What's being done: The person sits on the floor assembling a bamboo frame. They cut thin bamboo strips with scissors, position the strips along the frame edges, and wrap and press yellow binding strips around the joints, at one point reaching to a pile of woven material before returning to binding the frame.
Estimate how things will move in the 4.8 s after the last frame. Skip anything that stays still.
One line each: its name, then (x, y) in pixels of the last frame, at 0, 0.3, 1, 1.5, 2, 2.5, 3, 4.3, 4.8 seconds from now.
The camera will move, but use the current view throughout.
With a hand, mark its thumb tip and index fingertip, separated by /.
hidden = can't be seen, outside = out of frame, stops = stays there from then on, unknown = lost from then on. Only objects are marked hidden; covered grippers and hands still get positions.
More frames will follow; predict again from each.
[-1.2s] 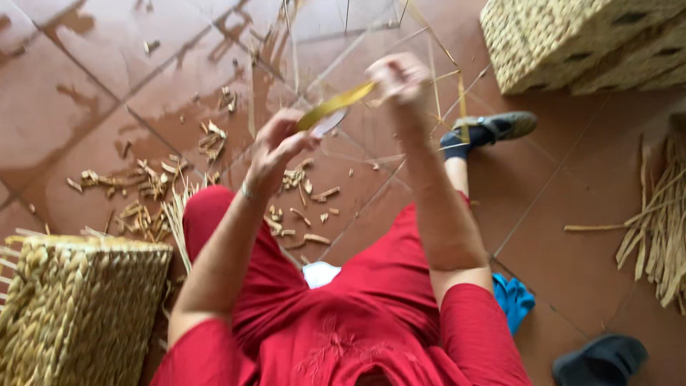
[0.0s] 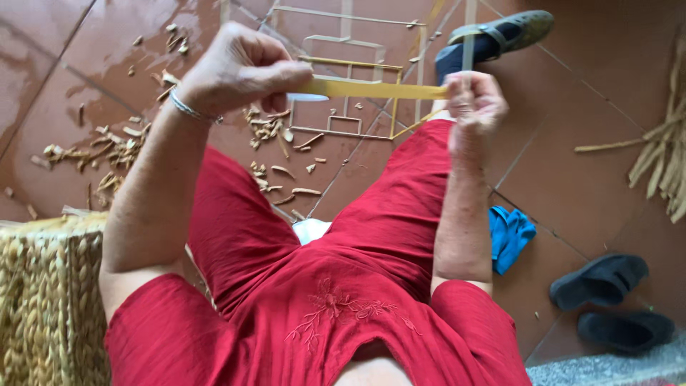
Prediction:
roll of yellow tape: (298, 90) (270, 85) (203, 82) (207, 66) (222, 75) (217, 86) (212, 99) (288, 127) (289, 128)
box-shaped wire basket frame: (348, 66) (353, 59) (357, 48) (355, 46) (347, 50) (352, 56) (342, 61) (351, 51) (349, 57)
left hand: (303, 72)/(296, 87) (271, 70)/(269, 82) (233, 72)/(225, 76) (245, 48)/(211, 46) (252, 56)/(243, 45) (276, 96)/(270, 94) (279, 111)/(274, 111) (327, 148)/(320, 145) (331, 146)/(322, 144)
right hand: (455, 82)/(457, 82) (451, 79)/(456, 77) (462, 73)/(467, 74) (462, 74)/(467, 75) (480, 56)/(476, 61) (463, 45)/(472, 29) (454, 51)/(450, 44) (424, 78)/(415, 72) (421, 79)/(411, 73)

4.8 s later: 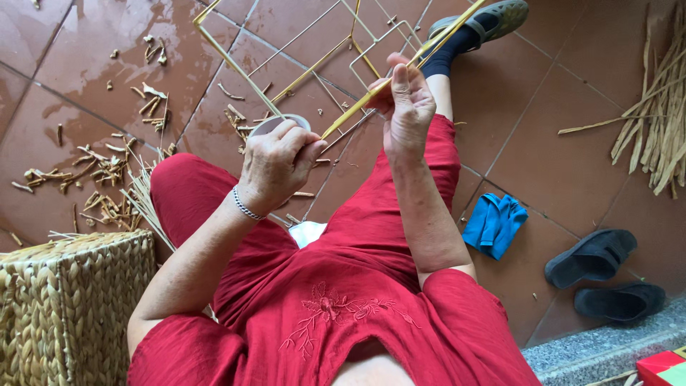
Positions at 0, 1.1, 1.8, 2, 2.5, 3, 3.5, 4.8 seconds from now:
roll of yellow tape: (279, 129) (282, 130) (274, 126) (273, 125) (277, 122) (280, 131) (296, 153) (368, 36)
box-shaped wire basket frame: (332, 54) (328, 36) (323, 53) (323, 52) (324, 50) (321, 57) (328, 68) hidden
left hand: (323, 144)/(313, 143) (321, 143)/(313, 142) (323, 135)/(313, 138) (324, 133)/(313, 137) (326, 132)/(313, 140) (324, 148)/(306, 110) (298, 148)/(297, 139) (338, 42)/(346, 21)
right hand: (405, 71)/(395, 66) (437, 26)/(425, 23) (372, 93)/(354, 77) (372, 92)/(357, 88) (349, 105)/(337, 96) (347, 100)/(332, 106) (349, 99)/(335, 106) unknown

